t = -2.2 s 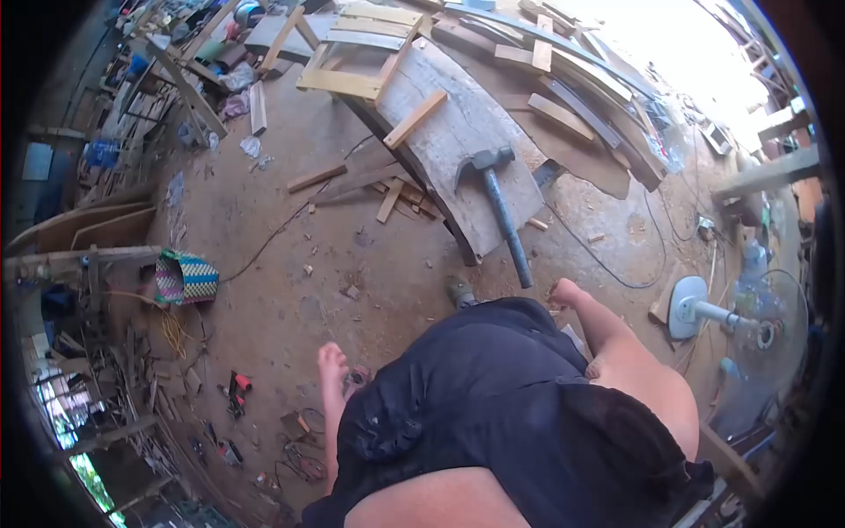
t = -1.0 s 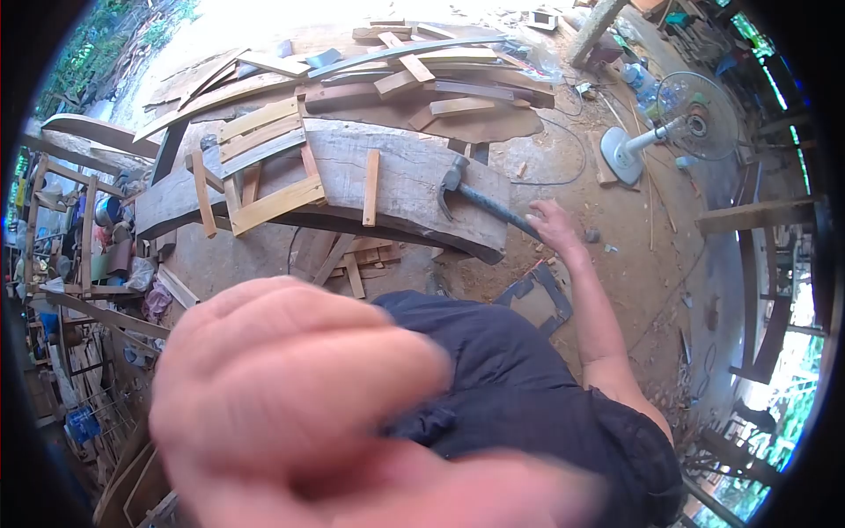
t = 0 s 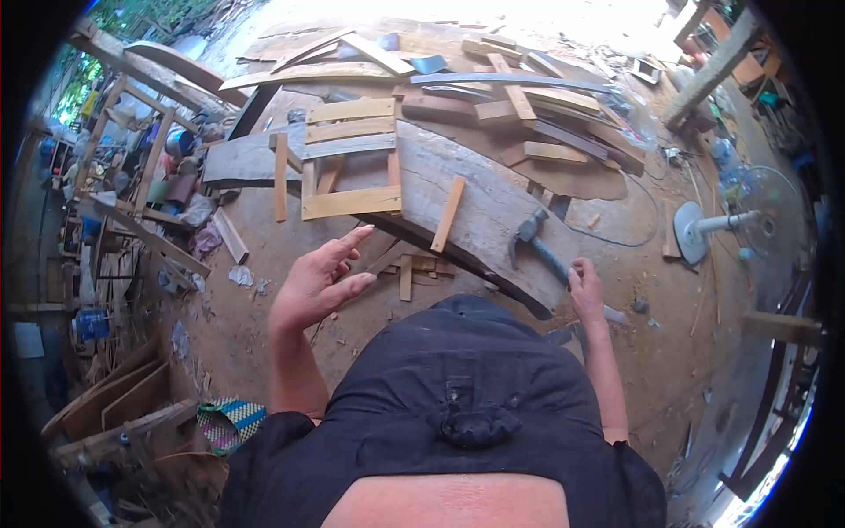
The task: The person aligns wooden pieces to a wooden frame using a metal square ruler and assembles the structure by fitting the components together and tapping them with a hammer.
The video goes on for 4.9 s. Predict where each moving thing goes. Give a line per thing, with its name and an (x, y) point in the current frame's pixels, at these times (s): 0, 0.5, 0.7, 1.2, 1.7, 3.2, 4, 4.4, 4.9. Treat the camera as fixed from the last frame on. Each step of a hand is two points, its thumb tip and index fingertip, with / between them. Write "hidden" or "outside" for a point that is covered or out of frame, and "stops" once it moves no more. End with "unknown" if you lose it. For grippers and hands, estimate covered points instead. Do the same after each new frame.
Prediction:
slatted wooden chair frame: (350, 150) (350, 150) (350, 150) (350, 153) (353, 152) (352, 153) (368, 153) (390, 157) (402, 165)
short light wooden bar: (449, 214) (449, 214) (449, 214) (449, 214) (449, 214) (449, 214) (449, 214) (449, 214) (470, 223)
left hand: (373, 285)/(364, 233) (366, 247)/(343, 225) (341, 214)/(325, 223) (304, 203)/(294, 209) (310, 193)/(312, 196) (313, 189)/(315, 190) (318, 190)/(322, 190) (329, 193)/(334, 193) (341, 194)/(348, 195)
right hand: (571, 272)/(574, 266) (570, 267)/(566, 253) (570, 266)/(566, 252) (569, 265)/(566, 252) (559, 269)/(565, 255) (544, 267)/(554, 259) (537, 273)/(550, 265) (539, 255)/(554, 234) (437, 242)/(436, 229)

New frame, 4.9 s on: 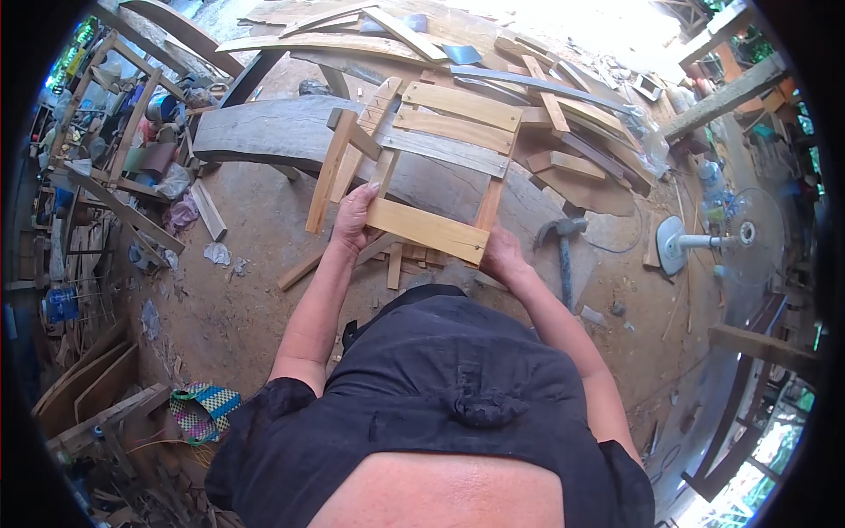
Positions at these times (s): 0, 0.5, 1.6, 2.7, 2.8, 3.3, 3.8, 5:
short light wooden bar: (507, 228) (531, 243) (516, 234) (531, 238) (537, 243) (533, 251) (531, 248) (522, 222)
left hand: (376, 184)/(383, 186) (388, 179)/(390, 180) (410, 230)/(395, 210) (411, 210)/(418, 212) (410, 209)/(418, 210) (409, 209)/(419, 205) (408, 208)/(417, 209) (504, 240)/(508, 234)
right hand: (472, 245)/(470, 231) (527, 263)/(527, 255) (516, 261)/(523, 228) (537, 265)/(536, 237) (540, 273)/(543, 243) (527, 283)/(540, 252) (525, 280)/(532, 256) (528, 257)/(532, 235)

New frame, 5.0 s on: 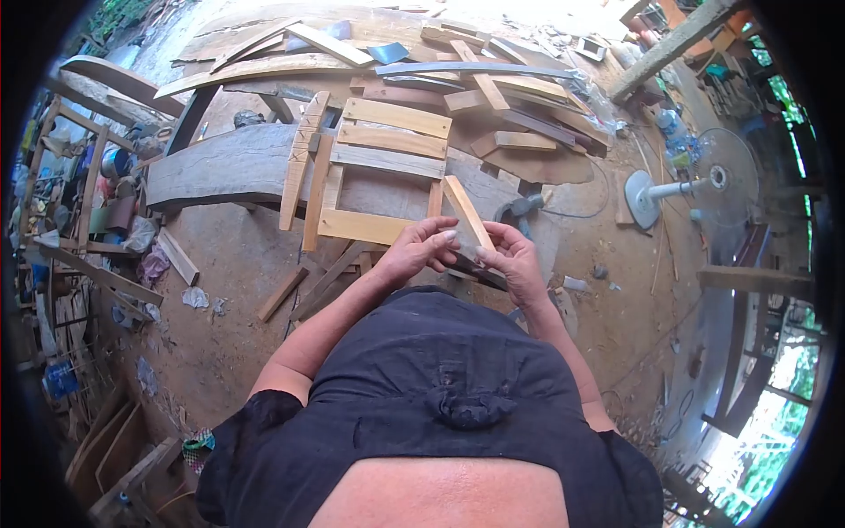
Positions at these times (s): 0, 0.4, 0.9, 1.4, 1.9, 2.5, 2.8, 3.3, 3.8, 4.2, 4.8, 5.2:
short light wooden bar: (467, 215) (470, 221) (423, 242) (427, 246) (436, 230) (445, 222) (452, 226) (437, 211) (435, 215) (433, 214) (435, 217) (423, 214)
dark brown wooden slat: (539, 127) (539, 127) (539, 127) (539, 127) (545, 125) (493, 133) (430, 165) (424, 162) (422, 170) (421, 170) (420, 169) (412, 167)
left hand: (452, 237)/(458, 229) (463, 214)/(462, 210) (416, 228)/(419, 226) (427, 235)/(415, 222) (445, 220)/(421, 204) (448, 199)/(430, 182) (450, 182)/(438, 169) (435, 177)/(421, 162) (434, 177)/(422, 161) (432, 177)/(418, 165) (434, 194)/(411, 168) (405, 182)/(418, 179)
right hand: (480, 250)/(481, 225) (489, 261)/(484, 233) (561, 152)/(560, 153) (570, 134)/(569, 137) (576, 140)/(572, 140) (534, 134)/(530, 137) (479, 154)/(473, 156) (466, 162)/(457, 163) (462, 166)/(456, 167) stops

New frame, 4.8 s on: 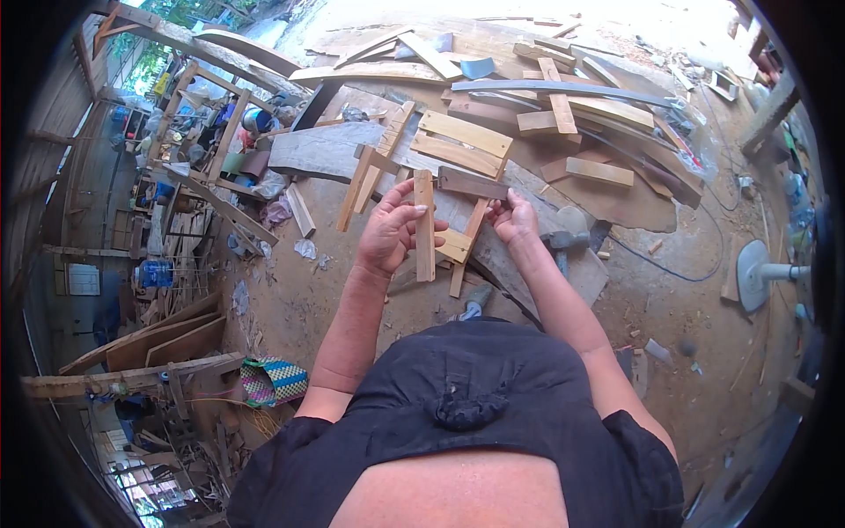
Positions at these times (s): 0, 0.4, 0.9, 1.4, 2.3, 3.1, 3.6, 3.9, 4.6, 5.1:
short light wooden bar: (425, 226) (420, 222) (416, 208) (413, 209) (413, 224) (431, 236) (416, 230) (449, 178) (423, 200) (428, 207)
dark brown wooden slat: (473, 183) (467, 181) (474, 177) (481, 180) (476, 186) (471, 190) (464, 192) (498, 174) (477, 193) (474, 193)
left hand: (419, 205)/(419, 181) (405, 192)/(425, 191) (398, 185)/(410, 188) (389, 216)/(396, 217) (402, 243)/(407, 232) (422, 261)/(432, 220) (418, 219)/(424, 214) (457, 193)/(455, 164) (431, 198)/(429, 169) (440, 194)/(441, 178)

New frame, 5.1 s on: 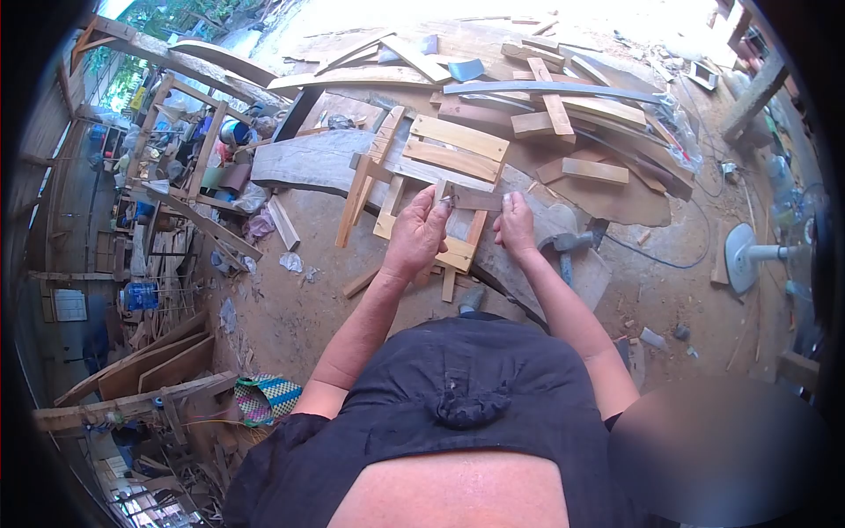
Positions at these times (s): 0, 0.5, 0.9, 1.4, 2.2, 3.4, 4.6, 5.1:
short light wooden bar: (436, 218) (439, 232) (445, 229) (436, 233) (420, 236) (424, 245) (444, 243) (440, 236)
left hand: (449, 204)/(447, 187) (445, 206)/(440, 187) (474, 210)/(442, 182) (442, 199)/(443, 180) (437, 224)/(418, 191) (449, 224)/(441, 198) (472, 216)/(452, 184) (467, 202)/(445, 181)

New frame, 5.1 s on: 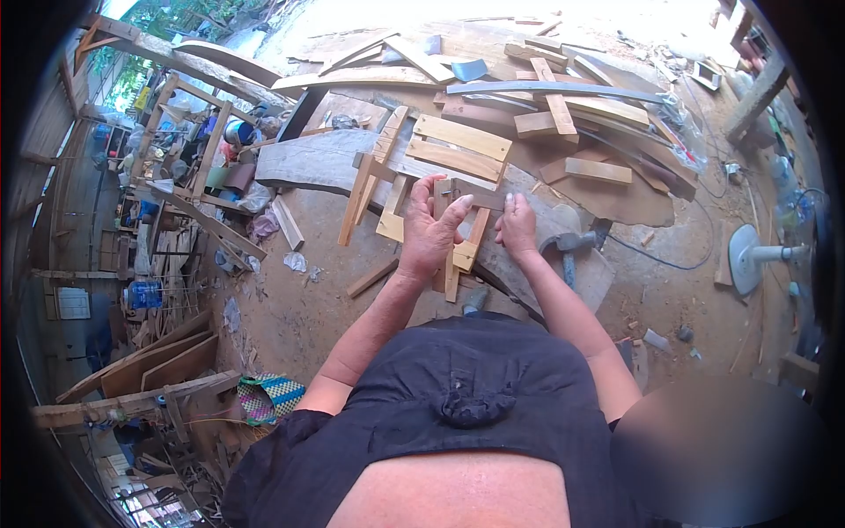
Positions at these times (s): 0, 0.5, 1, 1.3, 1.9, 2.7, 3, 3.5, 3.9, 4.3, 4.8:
short light wooden bar: (442, 235) (434, 235) (444, 241) (430, 239) (426, 236) (421, 237) (424, 250) (439, 253) (428, 230) (428, 254) (419, 255)
dark brown wooden slat: (479, 197) (471, 196) (475, 199) (480, 187) (467, 194) (467, 201) (479, 214) (493, 225) (479, 213) (466, 209) (466, 211)
left hand: (469, 200)/(447, 180) (449, 196)/(430, 178) (466, 213)/(450, 186) (447, 215)/(437, 189) (434, 202)/(430, 180) (447, 209)/(428, 184) (428, 214)/(433, 200) (446, 220)/(449, 204) (454, 225)/(438, 182) (427, 230)/(418, 197) (432, 229)/(421, 200)
right hand: (509, 195)/(505, 206) (505, 199)/(504, 188) (492, 212)/(495, 189) (494, 209)/(498, 189) (489, 211)/(493, 189) (495, 211)/(497, 191) (514, 234)/(518, 209) (522, 245)/(526, 221) (493, 225)/(491, 200) (479, 222)/(475, 200) (479, 221)/(476, 198)

